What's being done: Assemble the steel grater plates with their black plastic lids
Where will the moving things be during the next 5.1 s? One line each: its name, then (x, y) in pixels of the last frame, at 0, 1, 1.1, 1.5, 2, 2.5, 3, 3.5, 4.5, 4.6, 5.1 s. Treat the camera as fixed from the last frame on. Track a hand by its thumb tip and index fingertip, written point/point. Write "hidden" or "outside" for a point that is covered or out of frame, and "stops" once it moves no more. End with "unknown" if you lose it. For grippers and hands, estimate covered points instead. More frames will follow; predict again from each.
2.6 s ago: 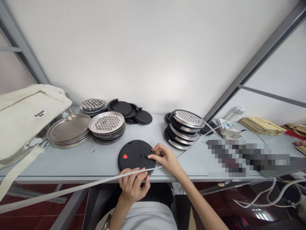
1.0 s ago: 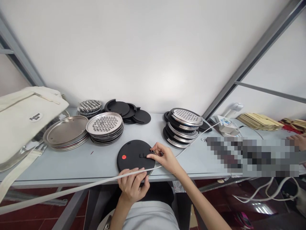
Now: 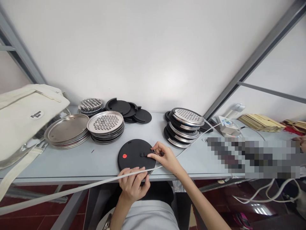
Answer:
right hand: (150, 154)/(153, 152) (149, 155)/(153, 152) (149, 155)/(153, 152) (150, 155)/(153, 152) (149, 155)/(153, 152) (149, 155)/(153, 152) (150, 154)/(153, 152) (149, 154)/(154, 154) (154, 147)/(154, 151) stops

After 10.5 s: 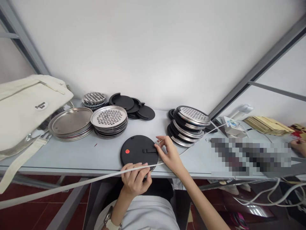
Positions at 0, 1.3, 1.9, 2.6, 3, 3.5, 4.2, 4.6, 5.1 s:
right hand: (158, 145)/(156, 138) (157, 145)/(154, 146) (157, 145)/(154, 147) (157, 146)/(154, 145) (155, 147)/(156, 149) (156, 147)/(156, 148) (155, 147)/(159, 150) stops

